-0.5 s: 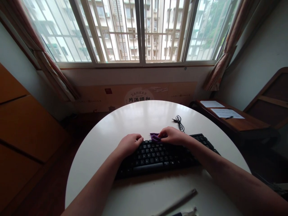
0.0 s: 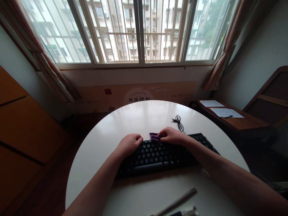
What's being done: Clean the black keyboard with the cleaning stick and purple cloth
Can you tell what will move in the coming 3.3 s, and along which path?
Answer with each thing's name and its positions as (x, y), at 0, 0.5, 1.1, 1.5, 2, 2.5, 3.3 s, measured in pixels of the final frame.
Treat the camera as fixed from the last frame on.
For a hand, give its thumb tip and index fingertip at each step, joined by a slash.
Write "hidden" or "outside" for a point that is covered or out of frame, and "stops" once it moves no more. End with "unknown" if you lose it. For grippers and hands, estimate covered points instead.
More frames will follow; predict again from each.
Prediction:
purple cloth: (154, 137) (154, 136) (148, 138) (152, 138) (153, 137) (145, 140) (171, 123)
right hand: (161, 141)/(156, 140) (160, 139)/(156, 139) (152, 141)/(148, 141) (156, 141)/(153, 140) (156, 140)/(154, 140) (146, 142)/(143, 142) (174, 117)/(170, 121)

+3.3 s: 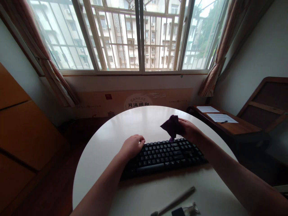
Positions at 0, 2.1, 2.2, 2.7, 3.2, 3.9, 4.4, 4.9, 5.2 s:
purple cloth: (172, 127) (126, 148) (124, 148) (159, 120) (163, 139) (176, 138) (168, 138) (198, 134) (210, 143)
right hand: (174, 121)/(171, 124) (126, 146)/(129, 149) (124, 147)/(125, 150) (160, 116)/(154, 114) (170, 139)/(163, 141) (183, 138)/(175, 140) (176, 137)/(168, 139) (205, 136)/(197, 136) (210, 144)/(207, 147)

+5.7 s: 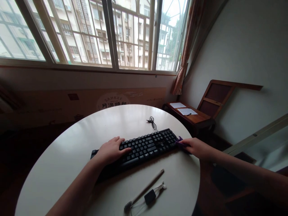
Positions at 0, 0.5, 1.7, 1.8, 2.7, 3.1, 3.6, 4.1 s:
purple cloth: (181, 143) (179, 142) (150, 160) (142, 163) (77, 194) (91, 183) (93, 140) (82, 162)
left hand: (131, 148)/(124, 140) (127, 147)/(126, 143) (128, 149)/(128, 143) (127, 149)/(128, 144) (82, 133)/(99, 141) (81, 134)/(96, 140) (71, 134)/(87, 138) (77, 135)/(87, 138)
right hand: (183, 148)/(177, 147) (182, 145)/(181, 147) (149, 160)/(153, 160) (141, 163)/(146, 164) (81, 193)/(85, 192) (87, 168)/(87, 170) (91, 140)/(92, 142) (84, 167)/(85, 168)

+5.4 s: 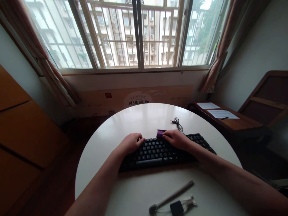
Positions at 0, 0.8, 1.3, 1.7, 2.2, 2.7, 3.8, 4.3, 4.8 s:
left hand: (146, 139)/(143, 143) (150, 136)/(143, 143) (147, 133)/(142, 142) stops
right hand: (163, 136)/(162, 138) (164, 135)/(164, 141) (161, 138)/(160, 139) (160, 138)/(162, 138) (161, 139)/(161, 138) (162, 137)/(162, 138) (168, 134)/(167, 135) (165, 139)/(165, 138) (166, 136)/(168, 137)

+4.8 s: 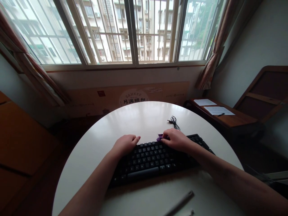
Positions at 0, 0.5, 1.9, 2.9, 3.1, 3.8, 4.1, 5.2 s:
purple cloth: (160, 138) (160, 139) (162, 135) (164, 138) (163, 138) (170, 132) (169, 138) (169, 139)
right hand: (162, 140)/(165, 141) (162, 143)/(159, 142) (165, 135)/(164, 136) (166, 139)/(166, 140) (165, 139)/(165, 141) (172, 133)/(172, 134) (171, 139)/(171, 139) (171, 140)/(170, 141)

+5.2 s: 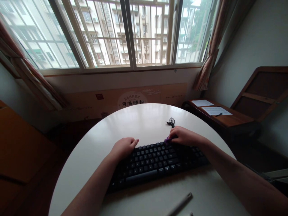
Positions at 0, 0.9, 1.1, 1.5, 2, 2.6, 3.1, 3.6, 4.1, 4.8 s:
purple cloth: (167, 140) (166, 140) (169, 138) (176, 126) (180, 121) (187, 118) (170, 139) stops
right hand: (170, 142)/(169, 143) (168, 143)/(165, 143) (170, 138)/(169, 139) (176, 121)/(173, 123) (182, 114)/(176, 115) (189, 113)/(184, 112) (173, 137)/(174, 141) (173, 141)/(170, 142) stops

